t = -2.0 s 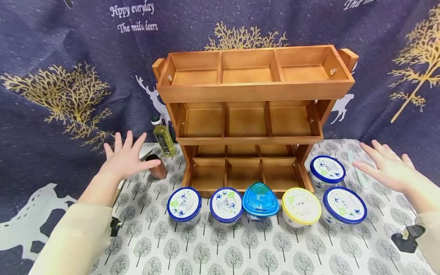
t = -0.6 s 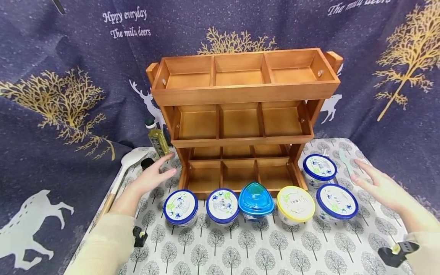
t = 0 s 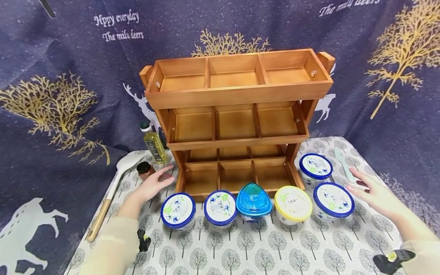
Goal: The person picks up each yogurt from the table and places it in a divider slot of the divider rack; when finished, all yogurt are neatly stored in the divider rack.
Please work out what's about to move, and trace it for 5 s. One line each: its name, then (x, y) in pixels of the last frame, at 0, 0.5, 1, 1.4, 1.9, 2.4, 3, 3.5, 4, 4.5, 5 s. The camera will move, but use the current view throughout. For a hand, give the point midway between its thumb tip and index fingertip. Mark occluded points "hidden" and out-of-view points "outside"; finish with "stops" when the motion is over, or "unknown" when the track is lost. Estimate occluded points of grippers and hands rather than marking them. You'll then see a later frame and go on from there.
yogurt cup with round blue-rimmed lid: (315, 169) (315, 169) (315, 169) (315, 169) (315, 169) (315, 169) (312, 169) (316, 166) (316, 164) (305, 168) (289, 167)
left hand: (171, 173) (176, 177) stops
right hand: (351, 177) (350, 179) (342, 175) (335, 164) (323, 157) (313, 162) (309, 167) (315, 164) (314, 164) (304, 169) (289, 170)

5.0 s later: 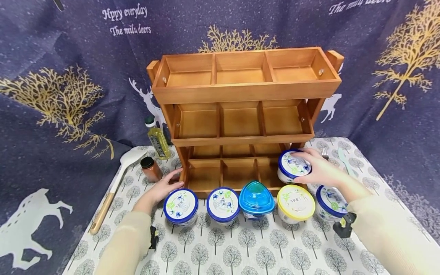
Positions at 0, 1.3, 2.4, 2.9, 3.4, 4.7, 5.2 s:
yogurt cup with round blue-rimmed lid: (294, 167) (283, 171) stops
yogurt cup with round blue-rimmed lid: (333, 203) (333, 203) (333, 203) (333, 203) (334, 204) (339, 180) (333, 169)
right hand: (293, 169) (282, 172) (306, 173) (320, 184) (328, 197) (339, 182) (333, 173)

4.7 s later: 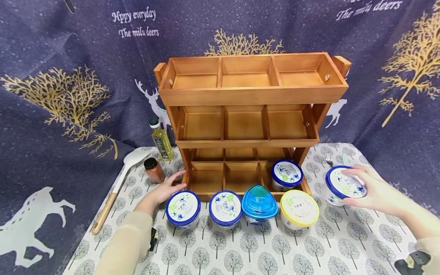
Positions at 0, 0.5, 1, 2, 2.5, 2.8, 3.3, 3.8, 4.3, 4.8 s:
yogurt cup with round blue-rimmed lid: (345, 186) (340, 175) (322, 169) (288, 172) (277, 174) (273, 171) (264, 168) (261, 166) (255, 166) (249, 169)
right hand: (345, 188) (338, 178) (322, 174) (287, 179) (276, 181) (272, 177) (262, 174) (259, 171) (252, 168) (246, 171)

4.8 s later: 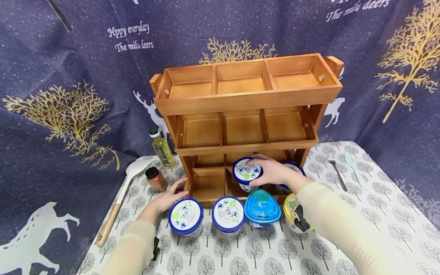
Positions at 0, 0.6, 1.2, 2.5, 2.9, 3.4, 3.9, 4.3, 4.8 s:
right hand: (246, 175) (246, 179) (246, 178) (282, 182) (289, 186) (296, 192) (301, 204) (304, 212) (304, 217)

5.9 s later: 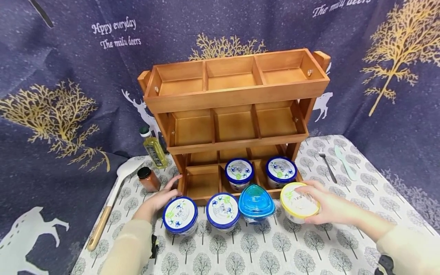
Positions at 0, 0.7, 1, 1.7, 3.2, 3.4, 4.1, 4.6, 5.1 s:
yogurt cup with yellow-rimmed lid: (299, 203) (299, 190) (295, 179) (254, 167) (198, 174) (197, 174) (198, 178) stops
right hand: (300, 208) (301, 194) (296, 185) (254, 173) (197, 178) (196, 177) (197, 180) stops

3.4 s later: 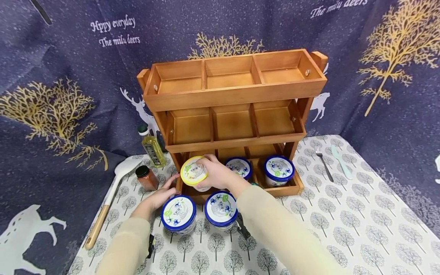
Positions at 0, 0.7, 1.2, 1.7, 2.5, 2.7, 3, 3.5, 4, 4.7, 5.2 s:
right hand: (194, 176) (196, 178) (195, 181) (197, 181) (202, 178) (207, 178) (217, 179) (242, 187) (251, 200) (250, 200) (258, 198)

